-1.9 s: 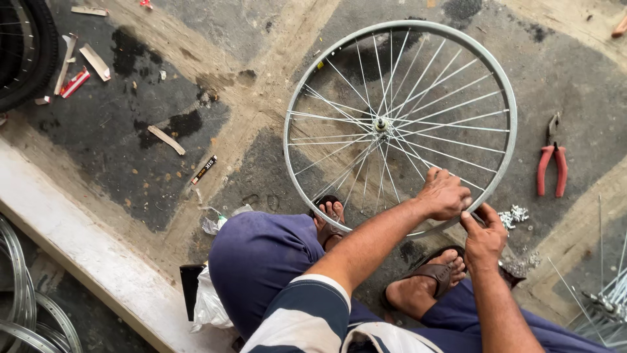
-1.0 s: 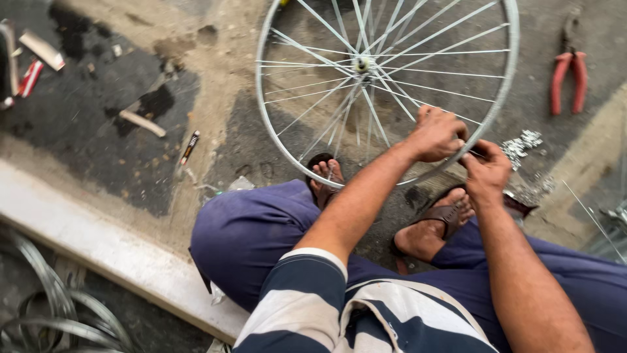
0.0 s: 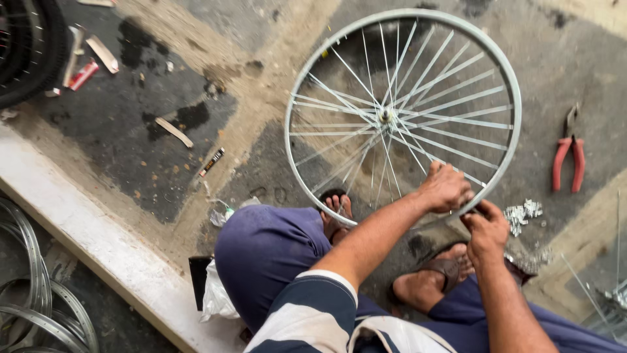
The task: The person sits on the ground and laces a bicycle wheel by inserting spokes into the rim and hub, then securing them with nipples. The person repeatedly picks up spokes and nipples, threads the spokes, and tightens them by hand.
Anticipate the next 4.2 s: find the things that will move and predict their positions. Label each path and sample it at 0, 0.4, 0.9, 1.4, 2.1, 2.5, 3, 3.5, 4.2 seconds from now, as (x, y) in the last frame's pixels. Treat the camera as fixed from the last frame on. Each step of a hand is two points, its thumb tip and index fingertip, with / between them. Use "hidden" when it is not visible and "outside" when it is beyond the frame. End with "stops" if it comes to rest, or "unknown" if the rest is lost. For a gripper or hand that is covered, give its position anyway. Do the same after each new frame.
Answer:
silver spoked bicycle wheel: (394, 118) (394, 121) (396, 120) (398, 126) (399, 128) (402, 123) (400, 129) (400, 118) (381, 125)
left hand: (468, 196)/(464, 194) (469, 199)/(466, 198) (443, 173)/(443, 171) (384, 159)/(380, 159) (383, 157)/(378, 158) (383, 145)/(377, 148) (393, 207)/(393, 175) (419, 215)/(412, 208) (410, 212)/(406, 204)
right hand: (468, 216)/(472, 199) (466, 219)/(470, 200) (457, 219)/(463, 197) (451, 221)/(460, 205) (436, 230)/(473, 209) (432, 230)/(473, 207) (425, 229)/(461, 207) (447, 225)/(465, 211) (489, 227)/(495, 224)

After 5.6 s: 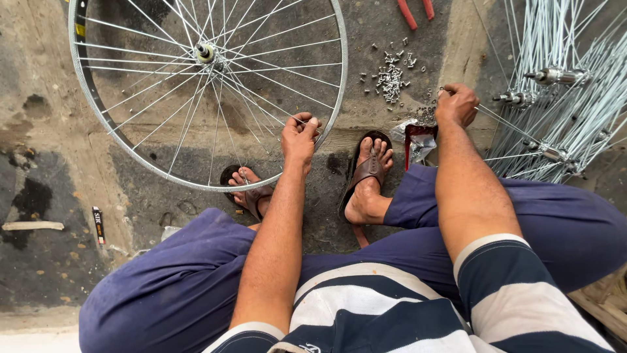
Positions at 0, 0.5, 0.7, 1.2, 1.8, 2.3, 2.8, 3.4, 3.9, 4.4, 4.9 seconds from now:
silver spoked bicycle wheel: (208, 55) (214, 67) (214, 78) (199, 56) (202, 63) (216, 79) (222, 87) (226, 90) (235, 95) (234, 104) (231, 105)
small silver spoke nipple: hidden hidden hidden hidden hidden (310, 122) (311, 124) (319, 122) (329, 125) (323, 126) (322, 121)
left hand: (314, 120)/(310, 115) (314, 120)/(310, 115) (315, 120)/(310, 114) (308, 117)/(304, 112) (313, 121)/(308, 116) (312, 114)/(313, 111) (318, 120)/(315, 112) (314, 115)/(315, 110) (311, 106)/(305, 103) (309, 106)/(304, 107) (307, 105)/(302, 107)
right hand: (442, 93)/(447, 87) (445, 92)/(448, 83) (447, 93)/(448, 88) (447, 87)/(450, 82) (398, 69)/(398, 65) (312, 121)/(318, 114) (315, 123)/(312, 119) (321, 115)/(318, 107) (330, 124)/(333, 116) (322, 122)/(336, 117) (322, 114)/(333, 113)

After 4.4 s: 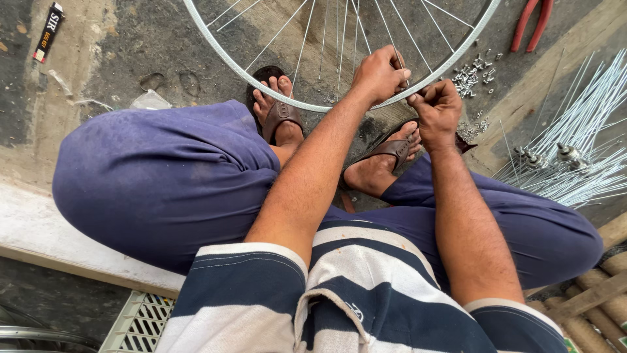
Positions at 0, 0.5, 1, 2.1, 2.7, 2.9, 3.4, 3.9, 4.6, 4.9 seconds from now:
silver spoked bicycle wheel: (341, 12) (341, 9) outside outside outside outside outside outside outside outside
left hand: (407, 73)/(399, 69) (409, 71)/(401, 68) (399, 72)/(401, 67) (404, 83)/(411, 76) (405, 89)/(414, 75) (406, 90)/(408, 79) (399, 86)/(407, 83) (401, 84)/(413, 80) (417, 68)/(421, 70) (454, 68)/(459, 60)
right hand: (410, 95)/(428, 100) (415, 88)/(429, 95) (409, 92)/(414, 87) (403, 92)/(406, 88) (403, 96)/(408, 90) (398, 99)/(404, 92) (402, 102)/(408, 93) (403, 105)/(408, 96) (428, 131)/(433, 126) (446, 90)/(448, 86)

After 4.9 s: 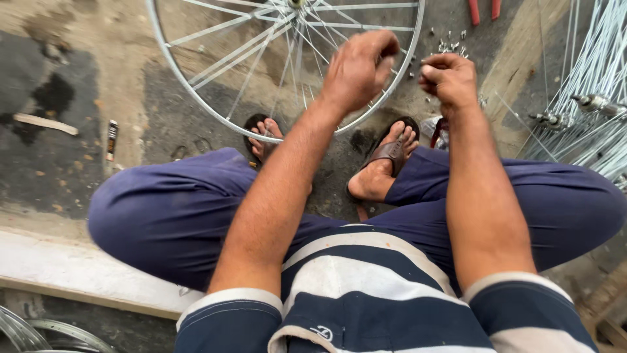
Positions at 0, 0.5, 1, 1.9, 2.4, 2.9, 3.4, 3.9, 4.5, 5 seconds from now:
small silver spoke nipple: hidden hidden hidden hidden (423, 88) (387, 116) (389, 107) (392, 110) hidden hidden
small metal washer: hidden (374, 125) (366, 115) (379, 107) (390, 104) (385, 115) (387, 108) hidden hidden hidden
left hand: (390, 60)/(391, 51) (366, 139)/(371, 127) (357, 119)/(366, 106) (376, 104)/(378, 99) (388, 107)/(390, 97) (385, 111)/(393, 102) (385, 108)/(389, 99) (386, 108)/(393, 96) (368, 114)/(367, 96) (363, 105)/(361, 91)
right hand: (424, 67)/(425, 62) (380, 127)/(383, 111) (404, 98)/(414, 95) (433, 102)/(432, 99) (426, 98)/(425, 91) (392, 115)/(394, 108) (394, 107)/(396, 101) (396, 111)/(398, 103) outside (485, 25)/(497, 12)

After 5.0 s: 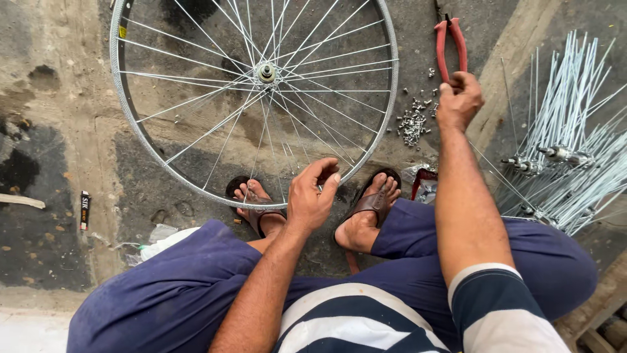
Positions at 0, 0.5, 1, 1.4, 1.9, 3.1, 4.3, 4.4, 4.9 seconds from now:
silver spoked bicycle wheel: (262, 75) (262, 75) (262, 75) (262, 75) (276, 99) (272, 122) (273, 121) (270, 119) (250, 71)
left hand: (336, 175)/(333, 160) (337, 177)/(335, 160) (339, 157)/(328, 151) (330, 151)/(325, 146) (344, 147)/(344, 150) (350, 141)/(345, 140) (349, 146)/(341, 138) (349, 145)/(342, 139) (347, 134)/(342, 131)
right hand: (444, 84)/(454, 73) (436, 72)/(437, 68) (399, 121)/(403, 114) (369, 163)/(369, 158) (389, 144)/(392, 137) (363, 161)/(378, 160) (364, 158)/(374, 148) (364, 158)/(376, 145) (361, 156)/(366, 139)

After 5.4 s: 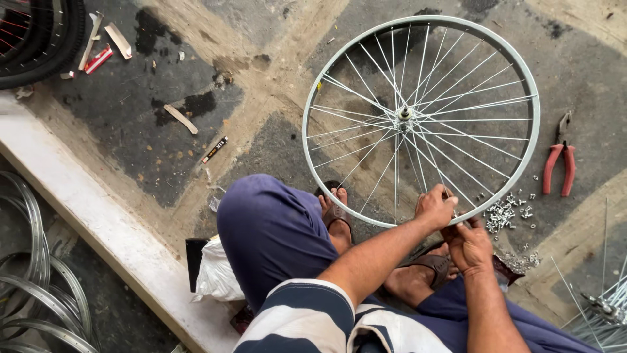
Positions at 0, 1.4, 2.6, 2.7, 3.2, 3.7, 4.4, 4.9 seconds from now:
silver spoked bicycle wheel: (413, 119) (418, 131) (405, 135) (404, 135) (402, 134) (402, 132) stops
left hand: (455, 198)/(448, 195) (360, 41)/(340, 32) (456, 219)/(459, 224) (456, 220)/(459, 224) (458, 218)/(461, 223) (462, 220)/(468, 211) (459, 213)/(467, 206) (457, 214)/(467, 209)
right hand: (458, 221)/(465, 209) (458, 254)/(459, 238) (463, 232)/(472, 231) (463, 231)/(470, 231) (464, 229)/(470, 229) (463, 230)/(468, 228) (458, 227)/(465, 223) (457, 227)/(466, 222)

